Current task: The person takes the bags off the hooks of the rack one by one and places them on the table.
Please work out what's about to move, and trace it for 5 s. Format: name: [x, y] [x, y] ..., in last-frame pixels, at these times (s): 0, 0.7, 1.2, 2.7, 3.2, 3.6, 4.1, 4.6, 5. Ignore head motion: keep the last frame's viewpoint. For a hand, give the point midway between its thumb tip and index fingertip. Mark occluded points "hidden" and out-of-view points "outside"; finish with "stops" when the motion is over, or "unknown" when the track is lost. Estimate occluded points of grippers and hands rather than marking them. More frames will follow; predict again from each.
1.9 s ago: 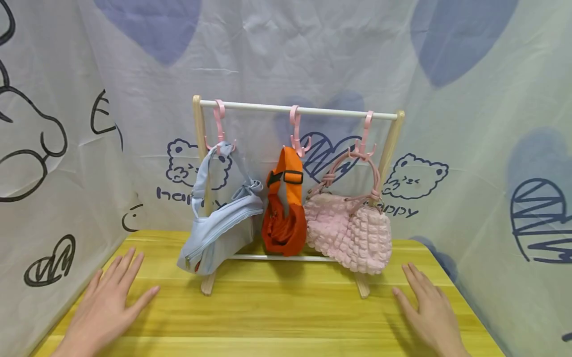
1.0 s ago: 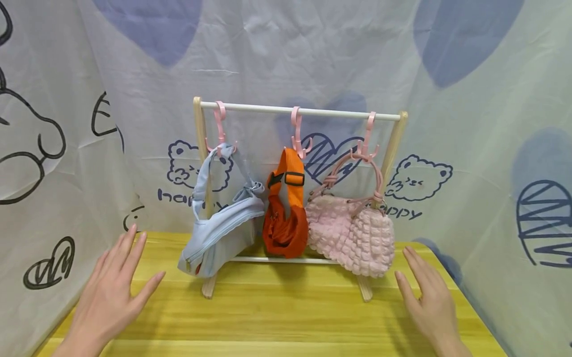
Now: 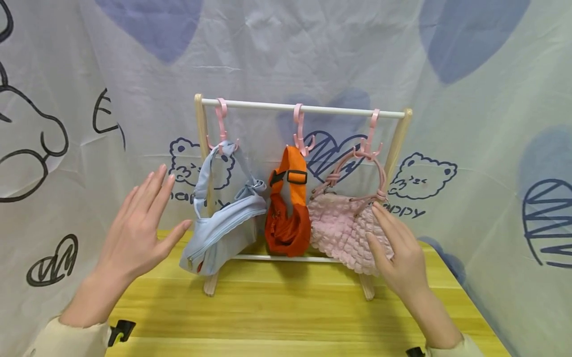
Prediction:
left hand: [185, 198] [199, 165] [206, 145] [226, 109] stops
right hand: [365, 220] [327, 194] [304, 186] [246, 153] [240, 149] stops

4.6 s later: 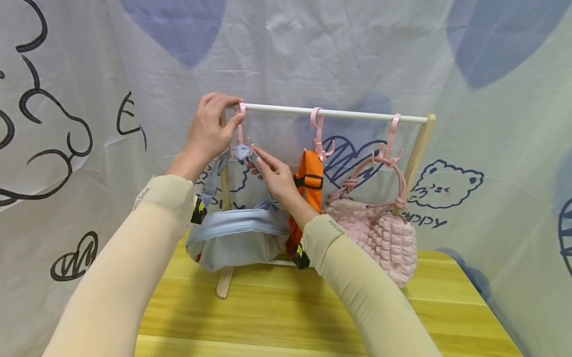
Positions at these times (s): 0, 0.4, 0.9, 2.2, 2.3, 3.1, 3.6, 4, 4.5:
light blue shoulder bag: [238, 234] [238, 234] [242, 234] [251, 227] [251, 227] [252, 226] [251, 227] [248, 230] [245, 232]
right hand: [255, 153] [255, 154] [257, 150] [258, 139] [259, 139] [258, 138] [254, 138] [249, 140] [243, 142]

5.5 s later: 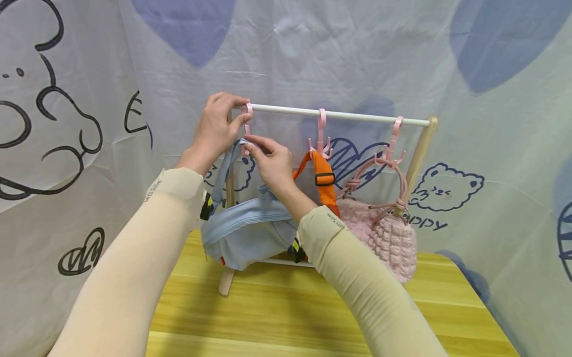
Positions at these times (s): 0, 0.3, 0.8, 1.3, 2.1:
right hand: [246, 142] [247, 142] [249, 142] [257, 142] [266, 145]

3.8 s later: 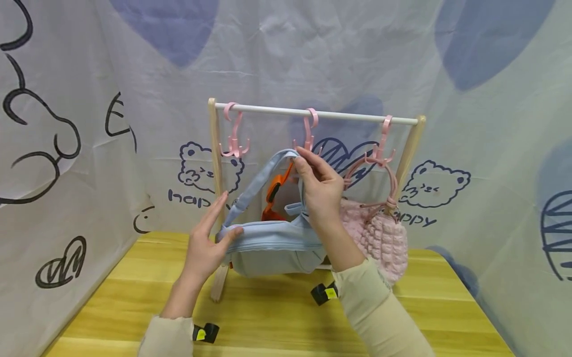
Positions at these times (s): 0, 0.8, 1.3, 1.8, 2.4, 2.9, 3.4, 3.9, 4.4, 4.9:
light blue shoulder bag: [273, 243] [270, 251] [266, 257] [265, 258] [264, 258] [262, 258] [260, 261] [248, 269] [221, 280] [190, 295]
left hand: [235, 210] [239, 227] [237, 228] [235, 227] [235, 227] [233, 226] [233, 227] [224, 233] [199, 240] [169, 249]
right hand: [296, 155] [298, 163] [305, 176] [306, 193] [301, 223] [293, 238] [288, 241] [279, 244] [257, 250] [231, 260]

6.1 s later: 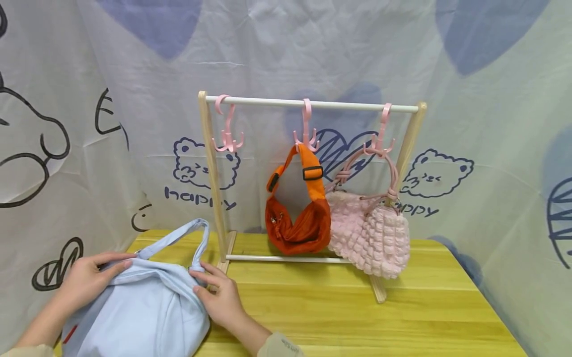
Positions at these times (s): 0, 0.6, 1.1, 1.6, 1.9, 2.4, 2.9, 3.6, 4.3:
left hand: [140, 255] [149, 255] [151, 259] [149, 264] [149, 264] [154, 259] [162, 248] [185, 248] [219, 243]
right hand: [196, 273] [199, 270] [198, 271] [197, 272] [197, 272] [198, 273] [206, 265] [230, 255] [263, 239]

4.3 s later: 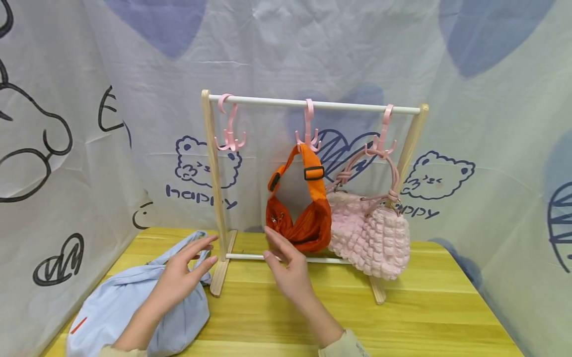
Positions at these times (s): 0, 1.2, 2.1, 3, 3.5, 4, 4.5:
left hand: [220, 242] [269, 196] [286, 161] [295, 159] [295, 157] stops
right hand: [264, 238] [323, 175] [321, 114] [307, 112] stops

